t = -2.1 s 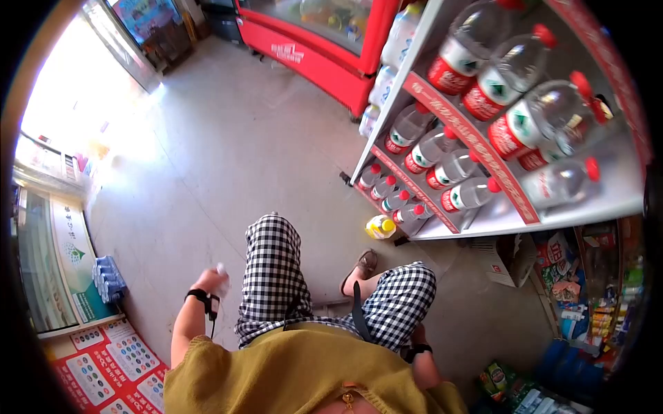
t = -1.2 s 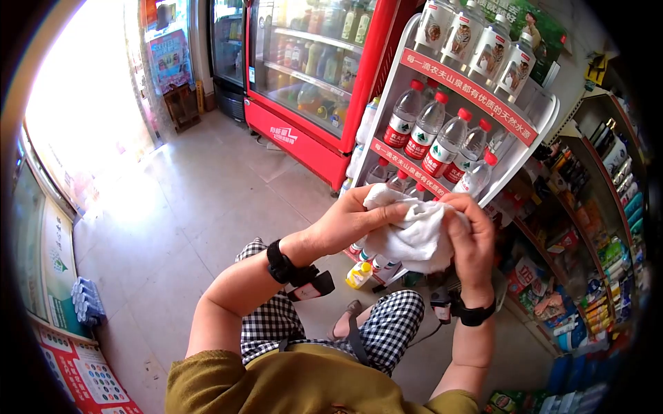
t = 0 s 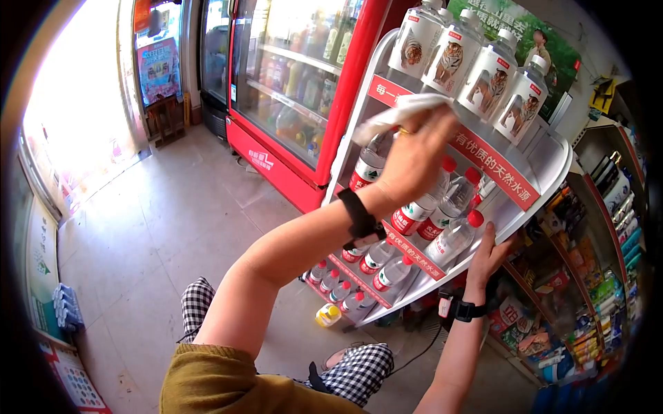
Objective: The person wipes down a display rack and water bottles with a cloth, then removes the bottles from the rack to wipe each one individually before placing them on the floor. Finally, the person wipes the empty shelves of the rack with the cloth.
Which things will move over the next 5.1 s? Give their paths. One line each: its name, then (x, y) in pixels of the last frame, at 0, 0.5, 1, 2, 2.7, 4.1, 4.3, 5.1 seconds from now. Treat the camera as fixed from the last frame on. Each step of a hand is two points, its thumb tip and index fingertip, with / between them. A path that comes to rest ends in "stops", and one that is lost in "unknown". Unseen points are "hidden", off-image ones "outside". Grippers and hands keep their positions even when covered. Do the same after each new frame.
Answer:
white cloth: (399, 112) (386, 100) (511, 183) (473, 164) (389, 301) (380, 328) (398, 312) (260, 337)
red-capped water bottle: (371, 162) (371, 162) (371, 162) (371, 162) (371, 162) (353, 189) (334, 234) (270, 339)
left hand: (440, 146)/(456, 117) (427, 131)/(440, 107) (503, 231)/(529, 213) (470, 204)/(496, 193) (386, 189)/(389, 159) (368, 202)/(349, 165) (344, 267)/(333, 218) (272, 356)/(272, 317)
right hand: (493, 222)/(510, 215) (491, 224)/(509, 215) (490, 224)/(515, 216) (488, 227)/(509, 218) (406, 295)/(414, 279) (404, 320)/(404, 303) (414, 310)/(426, 287) (279, 331)/(273, 295)

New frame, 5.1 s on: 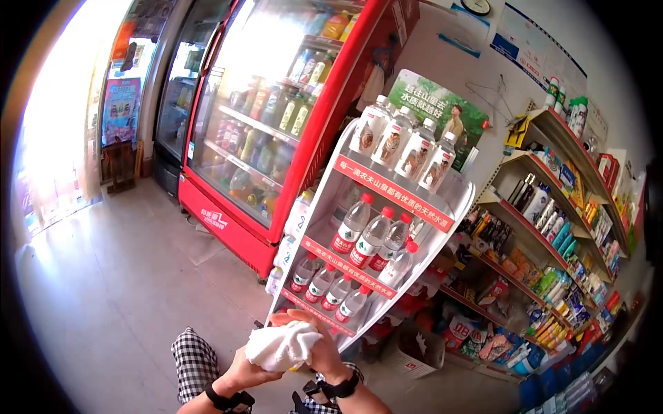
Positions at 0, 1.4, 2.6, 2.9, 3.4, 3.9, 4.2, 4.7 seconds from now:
white cloth: (282, 346) (266, 330) (298, 323) (288, 290) (263, 348) (268, 367) (267, 370) (279, 336)
red-capped water bottle: (282, 354) (262, 303) (291, 351) (280, 314) (263, 354) (267, 369) (269, 373) (275, 367)
left hand: (284, 370)/(279, 336) (255, 321)/(268, 312) (285, 354)/(296, 346) (273, 329)/(283, 313) (208, 314)/(205, 305) (201, 311)/(202, 308) (203, 312)/(204, 309) (232, 309)/(232, 305)
right hand: (298, 337)/(288, 310) (260, 369)/(260, 337) (309, 312)/(308, 293) (289, 277)/(285, 268) (265, 345)/(268, 336) (271, 365)/(272, 357) (271, 368)/(270, 362) (286, 337)/(285, 331)

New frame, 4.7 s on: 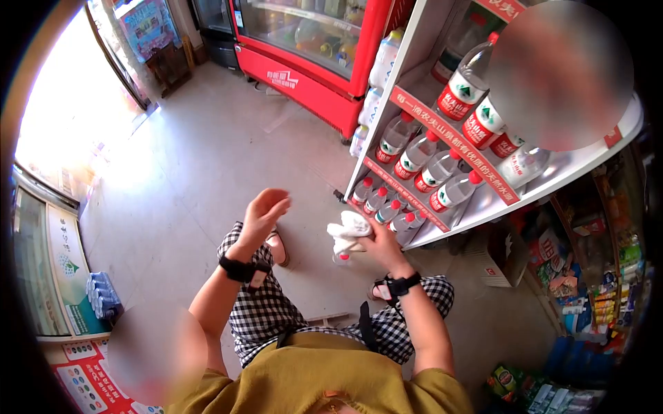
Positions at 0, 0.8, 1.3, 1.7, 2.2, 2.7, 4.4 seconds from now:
white cloth: (349, 231) (452, 279) (459, 273) (359, 257) (349, 246) (362, 310) (335, 276)
red-capped water bottle: (465, 83) (477, 76) (469, 97) (334, 308) (292, 329) (302, 350) (298, 321)
left hand: (285, 199)/(286, 192) (468, 111)/(454, 71) (463, 146)/(455, 87) (344, 310)/(351, 255) (313, 325)/(313, 284) (311, 341)/(346, 285) (299, 268)/(344, 260)
right hand: (358, 233)/(359, 223) (489, 276)/(472, 254) (495, 277)/(489, 244) (369, 273)/(379, 240) (339, 273)/(363, 232) (385, 325)/(393, 254) (354, 299)/(372, 232)

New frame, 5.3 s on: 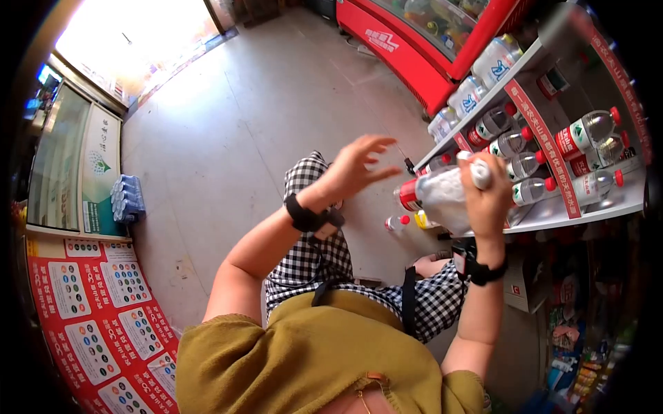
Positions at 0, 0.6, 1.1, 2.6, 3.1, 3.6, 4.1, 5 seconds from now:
white cloth: (453, 195) (381, 212) (378, 219) (589, 134) (604, 143) (489, 248) (474, 246) (481, 219)
red-capped water bottle: (430, 190) (375, 213) (375, 219) stops
red-capped water bottle: (585, 134) (585, 134) (585, 134) (581, 135) (598, 145) (464, 237) (464, 235) (456, 235)
left hand: (394, 170)/(396, 139) (331, 143)/(333, 136) (334, 140)/(339, 135) unknown
right hand: (462, 162)/(473, 161) (382, 209)/(386, 199) (381, 216)/(380, 212) (605, 99)/(620, 96) (619, 133)/(626, 122) (515, 241)/(536, 218) (527, 235)/(495, 177) (545, 215)/(499, 155)

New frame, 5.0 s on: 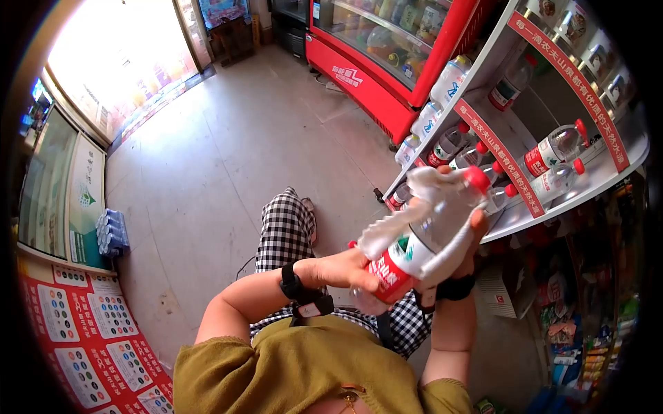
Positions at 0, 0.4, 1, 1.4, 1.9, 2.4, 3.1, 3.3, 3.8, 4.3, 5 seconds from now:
white cloth: (425, 228) (388, 245) (407, 208) (406, 226) (421, 218) (392, 214) (392, 244) (386, 228) (438, 196) (560, 151) (537, 123)
red-capped water bottle: (414, 248) (388, 184) (390, 208) (389, 217) (401, 222) (387, 218) (381, 237) stops
red-capped water bottle: (554, 148) (554, 148) (554, 148) (554, 148) (554, 148) (554, 148) (554, 148) (554, 148) (554, 148) (554, 148) (541, 143)
left hand: (378, 286)/(407, 264) (373, 203)/(377, 180) (383, 227)/(388, 191) (383, 243)/(386, 198) (333, 169)/(373, 172) (284, 158)/(323, 157) (293, 159)/(328, 161) (296, 159)/(330, 161) (310, 164)/(336, 165) (315, 168)/(335, 167) (314, 169)/(332, 167)
right hand: (482, 213)/(438, 171) (364, 254)/(411, 196) (396, 211)/(427, 166) (405, 197)/(441, 155) (420, 179)/(431, 177) (391, 208)/(398, 200) (382, 233)/(384, 226) (385, 228)/(387, 223) (450, 184)/(451, 178) (586, 140)/(597, 128) (562, 108)/(565, 96)

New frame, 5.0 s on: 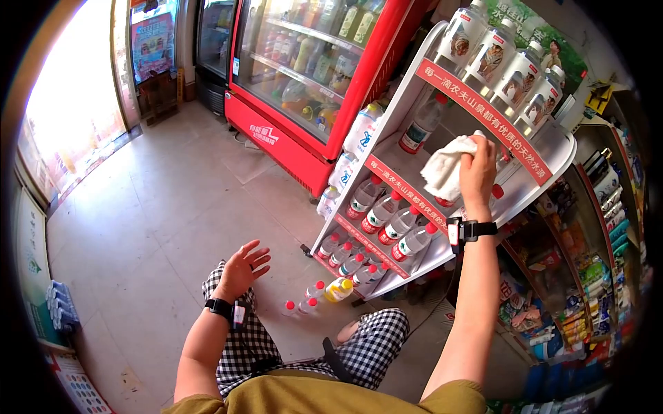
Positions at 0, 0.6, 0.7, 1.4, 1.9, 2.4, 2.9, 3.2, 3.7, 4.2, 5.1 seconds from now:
white cloth: (448, 168) (362, 301) (359, 308) (330, 322) (364, 314) (326, 330) (342, 312) (348, 301) (299, 271) (293, 282) (303, 272)
red-capped water bottle: (454, 181) (346, 295) (341, 300) (331, 260) (344, 292) (311, 254) (289, 279) (316, 284) (302, 275) (293, 286) (294, 279)
left hand: (242, 246)/(259, 240) (334, 340)/(339, 284) (330, 342)/(336, 292) (305, 275)/(331, 277) (315, 313)/(331, 295) (290, 296)/(300, 257) (301, 294)/(288, 250) (323, 306)/(318, 258) (246, 243)/(251, 231) (214, 238)/(242, 234) (225, 240)/(250, 236)
right hand: (472, 148)/(475, 136) (389, 281)/(384, 258) (389, 284)/(375, 265) (370, 280)/(343, 249) (393, 258)/(354, 253) (295, 327)/(297, 288) (307, 309)/(308, 281) (317, 283)/(328, 252) (304, 249)/(306, 245) (302, 274)/(301, 270) (313, 265)/(308, 259)

